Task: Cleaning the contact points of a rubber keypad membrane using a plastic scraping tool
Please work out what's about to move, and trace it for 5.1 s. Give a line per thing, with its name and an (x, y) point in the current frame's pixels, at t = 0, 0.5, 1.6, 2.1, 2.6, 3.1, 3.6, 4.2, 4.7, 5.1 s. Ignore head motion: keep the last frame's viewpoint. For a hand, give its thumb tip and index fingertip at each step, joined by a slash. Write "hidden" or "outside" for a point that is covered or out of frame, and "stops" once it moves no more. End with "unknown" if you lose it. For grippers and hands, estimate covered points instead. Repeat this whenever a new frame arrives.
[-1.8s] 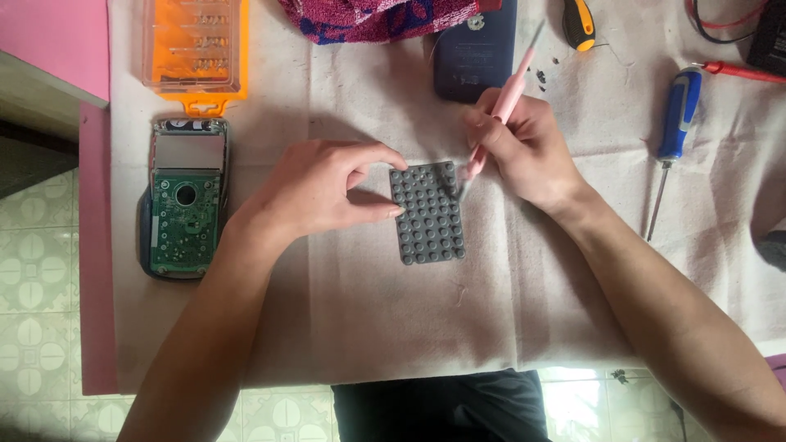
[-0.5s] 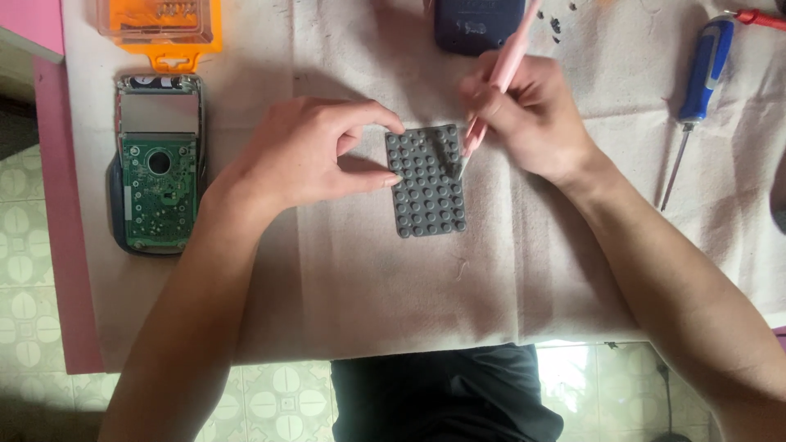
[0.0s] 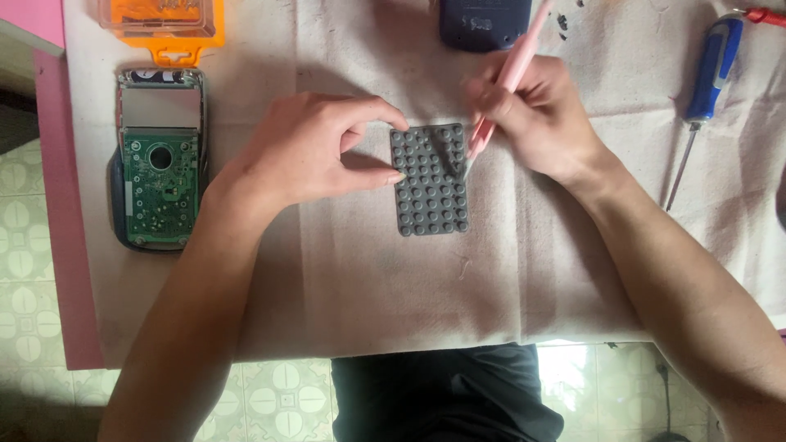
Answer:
pink plastic scraping tool: (507, 79) (508, 79) (504, 80) (498, 87) (497, 88) (522, 79) (489, 92) (484, 94) (484, 91) (489, 83)
left hand: (390, 177)/(400, 130) (392, 178)/(399, 131) (391, 177)/(400, 131) (392, 177)/(399, 132) (393, 178)/(400, 130) (387, 167)/(395, 133) (377, 164)/(392, 135) stops
right hand: (472, 94)/(472, 122) (466, 83)/(478, 119) (457, 87)/(469, 125) (451, 92)/(466, 131) (449, 92)/(462, 137) (491, 48)/(497, 95) (443, 89)/(457, 135) (441, 94)/(458, 134) (439, 92)/(457, 135) (444, 92)/(465, 132)

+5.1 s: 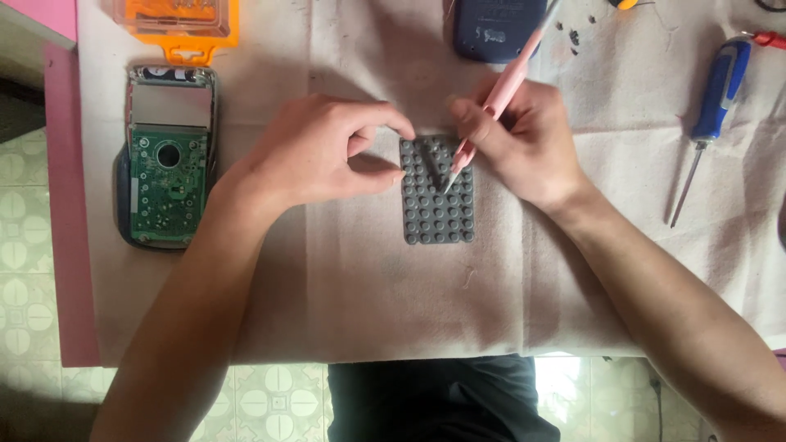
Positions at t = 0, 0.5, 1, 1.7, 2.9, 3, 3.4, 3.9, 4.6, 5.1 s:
pink plastic scraping tool: (501, 96) (502, 97) (496, 119) (497, 118) (504, 110) (502, 110) (506, 109) (503, 113) (492, 124) (493, 124)
left hand: (388, 172)/(403, 142) (388, 182)/(407, 138) (393, 202)/(407, 161) (396, 204)/(406, 168) (399, 193)/(398, 162) stops
right hand: (456, 102)/(475, 142) (454, 107)/(463, 141) (455, 123)/(464, 156) (456, 125)/(465, 156) (463, 109)/(465, 131) (462, 108)/(467, 132) (463, 106)/(466, 130) (459, 109)/(466, 138) (443, 132)/(452, 150) (442, 133)/(450, 149)

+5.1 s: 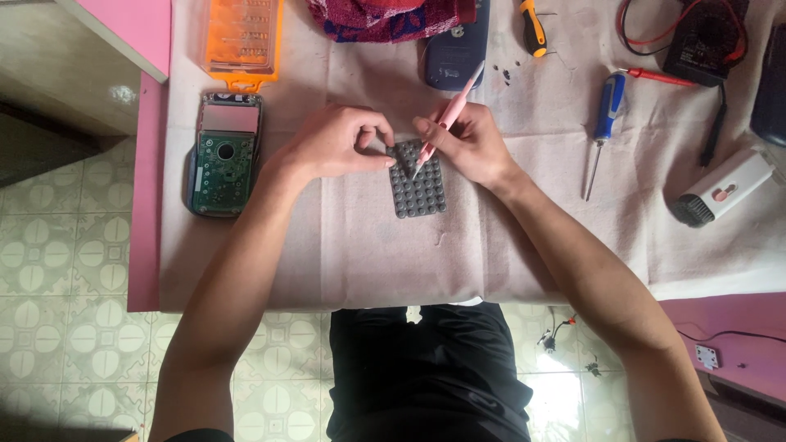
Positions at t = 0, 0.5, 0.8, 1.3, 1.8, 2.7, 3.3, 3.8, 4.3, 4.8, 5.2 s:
pink plastic scraping tool: (448, 119) (450, 119) (447, 122) (447, 122) (442, 127) (446, 126) (440, 132) stops
right hand: (414, 125)/(421, 137) (417, 125)/(423, 138) (417, 129)/(421, 140) (418, 130)/(423, 141) (410, 139)/(414, 148) (413, 135)/(417, 146) (407, 140)/(411, 150) (410, 138)/(412, 147) (403, 148)/(405, 154) (405, 146)/(407, 152) (410, 147)/(412, 153)

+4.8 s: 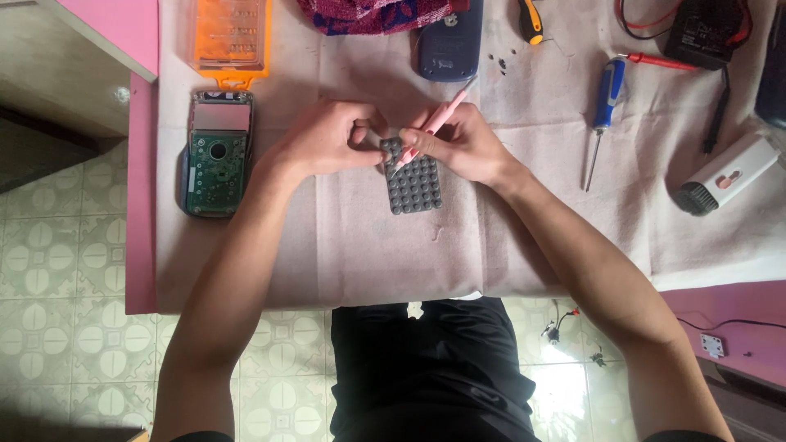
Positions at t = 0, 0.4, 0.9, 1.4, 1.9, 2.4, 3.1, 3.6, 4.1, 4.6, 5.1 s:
right hand: (398, 140)/(400, 146) (402, 142)/(405, 147) (398, 149)/(400, 154) (398, 144)/(400, 153) (398, 151)/(400, 156) (397, 153)/(398, 160) (395, 148)/(399, 158) (390, 155)/(395, 163) (405, 137)/(407, 149) (399, 146)/(404, 154) (400, 141)/(407, 150)

